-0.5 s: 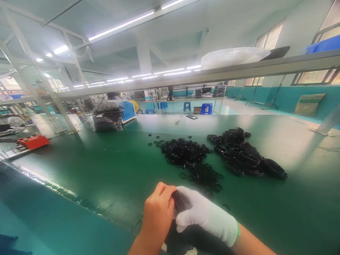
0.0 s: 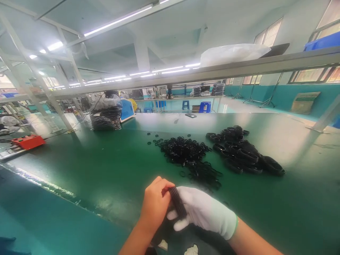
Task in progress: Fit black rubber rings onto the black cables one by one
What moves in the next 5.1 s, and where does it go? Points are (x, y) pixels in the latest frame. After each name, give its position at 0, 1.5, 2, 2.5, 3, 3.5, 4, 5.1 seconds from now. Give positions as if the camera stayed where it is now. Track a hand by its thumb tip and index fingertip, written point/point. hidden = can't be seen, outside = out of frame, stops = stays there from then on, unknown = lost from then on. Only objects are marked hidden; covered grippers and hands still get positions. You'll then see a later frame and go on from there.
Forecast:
coiled black cable: hidden hidden hidden (196, 156) (181, 191) (186, 185) (184, 191) (187, 199)
right hand: (179, 197)/(169, 197) (223, 155)/(227, 150) (212, 140)/(215, 137) (200, 160)/(192, 151) (192, 204)/(175, 184) (195, 193)/(188, 167) (187, 210)/(178, 182) (192, 203)/(175, 193)

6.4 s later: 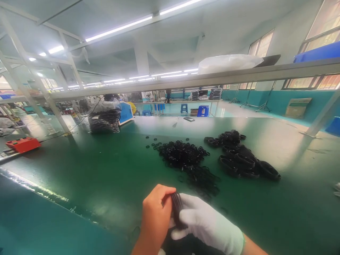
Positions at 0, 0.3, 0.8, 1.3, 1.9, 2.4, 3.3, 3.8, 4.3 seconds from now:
coiled black cable: (178, 210) (176, 207) (180, 208) (180, 208) (177, 203) (178, 202) (194, 166) hidden hidden
pile of coiled black cables: (239, 156) (239, 156) (239, 156) (239, 156) (239, 156) (239, 156) (239, 156) (239, 156) (232, 152)
left hand: (168, 196)/(177, 194) (166, 193)/(174, 191) (168, 195)/(177, 192) (173, 198)/(178, 189) (165, 191)/(167, 189) (170, 193)/(175, 185) (159, 185)/(159, 180) unknown
right hand: (181, 214)/(168, 207) (181, 211)/(170, 201) (185, 189)/(170, 206) (185, 193)/(169, 215) (182, 213)/(171, 201) (184, 215)/(173, 202) (194, 169)/(194, 160) (210, 142)/(213, 140) (272, 161)/(281, 155)

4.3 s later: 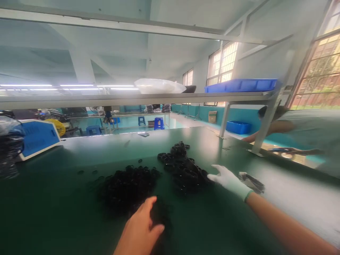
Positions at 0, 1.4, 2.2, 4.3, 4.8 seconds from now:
pile of coiled black cables: (184, 169) (177, 156) (176, 156) hidden hidden
left hand: (156, 224)/(155, 199) (164, 157)/(162, 156) (160, 157)/(159, 154) unknown
right hand: (210, 174)/(213, 166) (193, 166)/(196, 151) (194, 165)/(194, 153) unknown

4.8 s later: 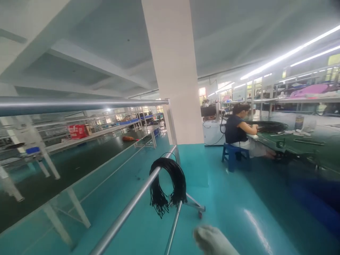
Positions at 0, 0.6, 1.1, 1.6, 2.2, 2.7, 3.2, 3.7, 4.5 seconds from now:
bundle of long black cables: (167, 166) (167, 166) (167, 166) (167, 166) (167, 166) (167, 166) (170, 168) (171, 165) (170, 154)
single black cable: hidden (169, 154) (180, 156) (178, 148) (168, 152) (169, 159) hidden hidden hidden
right hand: (193, 216)/(189, 215) (175, 155)/(175, 157) (182, 155)/(183, 158) (181, 148)/(184, 148) (183, 158)/(182, 161) (176, 167)/(177, 169) (179, 167)/(180, 167) (184, 171)/(185, 175) (176, 145)/(175, 147)

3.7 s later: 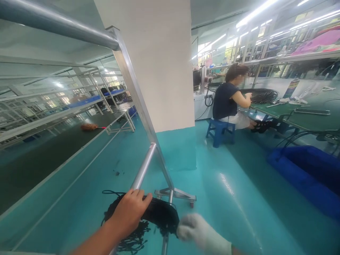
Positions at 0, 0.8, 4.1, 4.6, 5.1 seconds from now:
bundle of long black cables: (146, 210) (140, 191) hidden hidden outside
left hand: (134, 206)/(151, 195) (127, 201)/(131, 187) (299, 112)/(295, 121) outside/(335, 105) outside
right hand: (177, 228)/(179, 235) (154, 163)/(151, 168) unknown

